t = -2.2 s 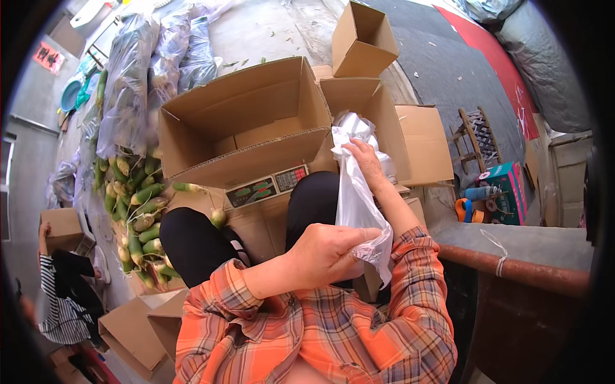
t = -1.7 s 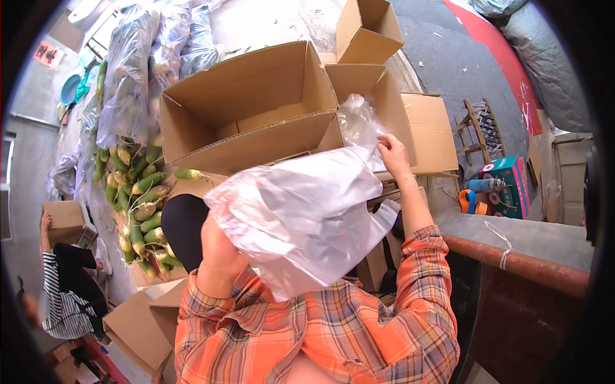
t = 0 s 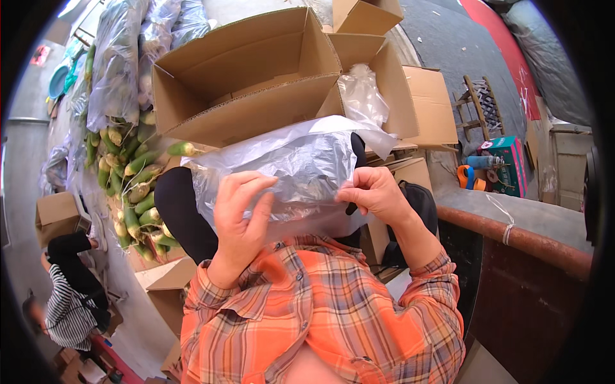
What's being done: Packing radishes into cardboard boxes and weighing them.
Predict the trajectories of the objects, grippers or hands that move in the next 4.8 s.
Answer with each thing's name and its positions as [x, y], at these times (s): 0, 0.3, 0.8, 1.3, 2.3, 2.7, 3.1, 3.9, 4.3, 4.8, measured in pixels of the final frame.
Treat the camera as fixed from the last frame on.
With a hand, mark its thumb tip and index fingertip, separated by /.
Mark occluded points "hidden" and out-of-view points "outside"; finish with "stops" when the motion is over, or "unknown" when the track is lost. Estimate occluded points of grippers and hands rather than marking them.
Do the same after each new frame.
clear plastic bag: [283, 173] [278, 177] [313, 181] [321, 155] [265, 121] [209, 39] [193, 50] [212, 53] [193, 50] [250, 39]
left hand: [260, 195]/[262, 180] [328, 194]/[326, 188] [297, 175]/[294, 183] [275, 184]/[263, 169] [162, 128]/[159, 100] [79, 179]/[57, 172] [99, 176]/[88, 151] [96, 120]/[110, 100] [228, 70]/[253, 53] [253, 105]/[264, 80]
right hand: [340, 193]/[349, 195] [319, 198]/[339, 193] [328, 189]/[342, 170] [370, 102]/[376, 113] [387, 109]/[373, 98] [452, 51]/[479, 33] [377, 22]/[370, 9] [330, 10]/[335, 15] [296, 23]/[302, 29] [353, 2]/[353, 19]

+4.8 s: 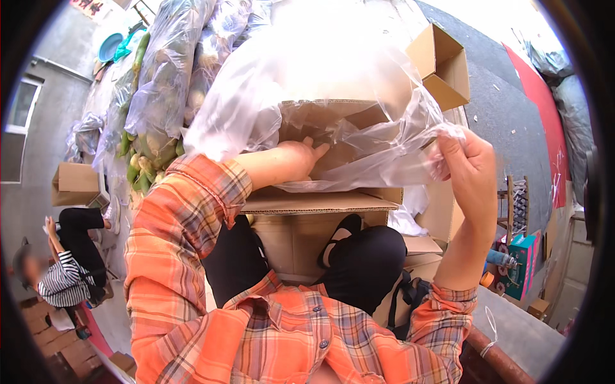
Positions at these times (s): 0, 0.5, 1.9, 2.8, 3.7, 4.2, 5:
clear plastic bag: [322, 115] [325, 134] [326, 160] [313, 158] [400, 144] [402, 145] [327, 149]
short green radish: [244, 220] [244, 220] [244, 220] [244, 220] [236, 230] [214, 226] [214, 226]
thick green radish: hidden hidden hidden hidden [174, 230] [171, 229] [170, 208]
left hand: [305, 176]/[322, 149] [337, 193]/[333, 156] [308, 190]/[325, 173] [170, 188]/[170, 179] [248, 211]/[244, 206] [188, 226]/[188, 225] [127, 222]/[135, 220]
right hand: [447, 134]/[437, 151] [499, 141]/[471, 135] [370, 153]/[368, 133] [395, 146]/[395, 141] [414, 137]/[415, 135] [412, 136]/[412, 134] [395, 141]/[388, 142]

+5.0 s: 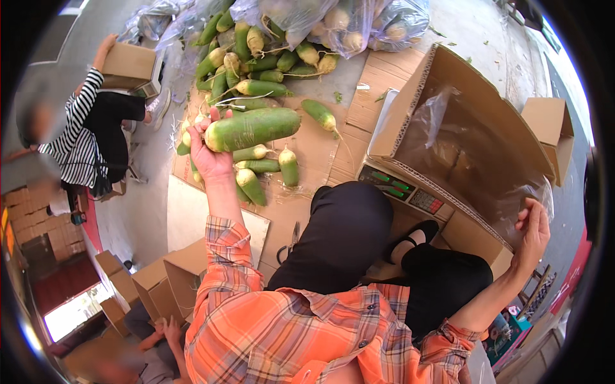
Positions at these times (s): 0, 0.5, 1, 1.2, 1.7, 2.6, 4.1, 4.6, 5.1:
clear plastic bag: [476, 163] [492, 182] [501, 183] [487, 173] [484, 157] [496, 189] [464, 173] [467, 170] [508, 184]
thick green radish: [252, 129] [449, 110] [429, 171] [426, 156] hidden hidden [435, 157] stops
plump green radish with pale end: [211, 143] [211, 143] [211, 143] [211, 143] [211, 143] [211, 143] [204, 142] [352, 99] [452, 176]
left hand: [186, 128]/[201, 130] [514, 17]/[529, 72] [459, 184]/[452, 181] [418, 166]/[418, 164] [483, 222]/[486, 215] [278, 174]/[273, 173] [211, 155]/[208, 156] [132, 59]/[176, 84] [476, 190]/[474, 190]
right hand: [536, 205]/[528, 199] [535, 200]/[524, 186] [539, 213]/[528, 194] [538, 211]/[521, 198] [543, 209]/[535, 189] [546, 206]/[540, 192] [539, 211]/[532, 196] [536, 202]/[527, 185] [527, 206]/[525, 183]

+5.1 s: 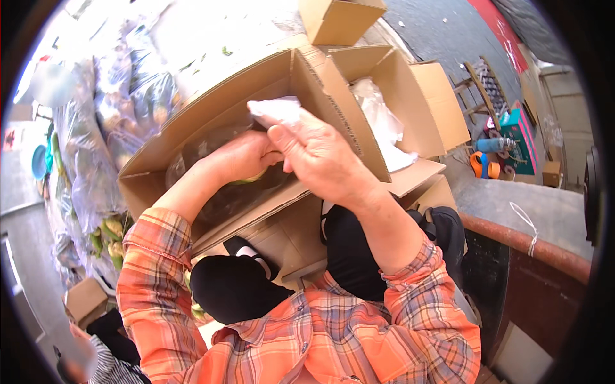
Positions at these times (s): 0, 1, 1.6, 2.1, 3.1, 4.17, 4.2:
clear plastic bag: [231, 158] [232, 175] [267, 136] [294, 110] [275, 143] [230, 171] [232, 168]
plump green radish with pale end: [248, 177] [211, 169] stops
long green radish with speckled end: [144, 246] [144, 246] [144, 246] [144, 246] [159, 231] [123, 227] [124, 222]
left hand: [280, 153]/[281, 154] [157, 171]/[159, 140] [225, 272]/[224, 270] [188, 251]/[186, 249] [143, 240]/[149, 240] [58, 268]/[66, 274] [55, 260]/[63, 267]
right hand: [277, 131]/[264, 112] [297, 100]/[284, 95] [310, 80]/[306, 69] [329, 65]/[324, 56] [322, 84]/[320, 73] [291, 106]/[296, 94] [290, 103]/[299, 86]

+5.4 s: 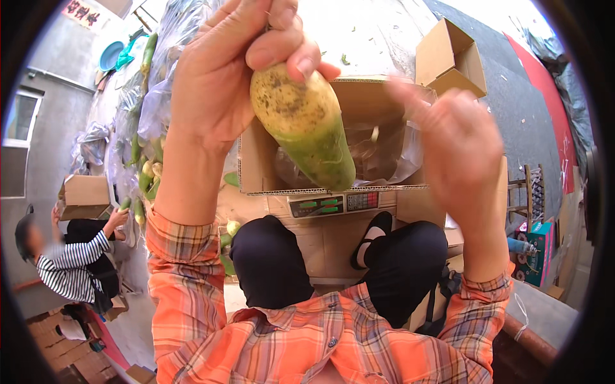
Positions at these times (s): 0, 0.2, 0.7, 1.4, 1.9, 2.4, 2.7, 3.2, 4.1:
clear plastic bag: [370, 156] [370, 156] [374, 139] [381, 108] [351, 143] [336, 178] [326, 174] [367, 157] [385, 156]
long green radish with speckled end: [306, 125] [349, 112] [341, 158] [329, 147] [329, 147] hidden hidden hidden hidden
left hand: outside [345, 21]/[360, 49] [391, 132]/[380, 143] [328, 191]/[332, 180] [285, 162]/[285, 161] [270, 168]/[269, 151] [248, 255]/[247, 253] [214, 267]/[209, 267] [151, 245]/[158, 245]
right hand: [421, 127]/[417, 95] [441, 73]/[450, 52] [410, 137]/[418, 135] [430, 131]/[416, 132] [431, 142]/[430, 134] [434, 142]/[429, 142] [433, 134]/[430, 143] [441, 132]/[440, 133] [443, 133]/[442, 135]

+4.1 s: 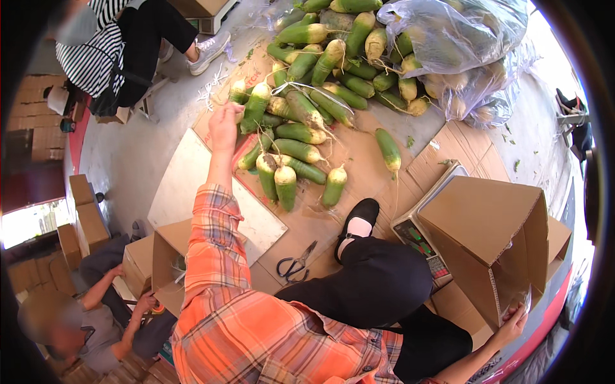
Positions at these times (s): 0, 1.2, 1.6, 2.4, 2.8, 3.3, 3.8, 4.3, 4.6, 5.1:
clear plastic bag: [514, 302] [527, 326] [532, 315] [505, 289] [510, 299] [511, 286] [524, 276] [523, 314] [517, 329] [528, 328]
green radish with thin root: [231, 114] [507, 295] [459, 253] [483, 250] stops
green radish with long root: [256, 106] [256, 106] [256, 106] [256, 106] [256, 106] [270, 91] [246, 122] [551, 227] [527, 307] [485, 248]
left hand: [230, 105]/[237, 111] [528, 306]/[517, 296] [475, 267]/[476, 258] [412, 154]/[416, 152] [256, 106]/[256, 104] [278, 88]/[273, 79] [244, 107]/[249, 111] unknown
right hand: [523, 307]/[519, 303] [525, 313]/[529, 296] [524, 312]/[528, 296] [529, 301]/[533, 287] [529, 303]/[531, 294] [524, 313]/[524, 304] [526, 300]/[528, 288] [527, 298]/[531, 282] [527, 304]/[529, 287] [528, 310]/[532, 292]

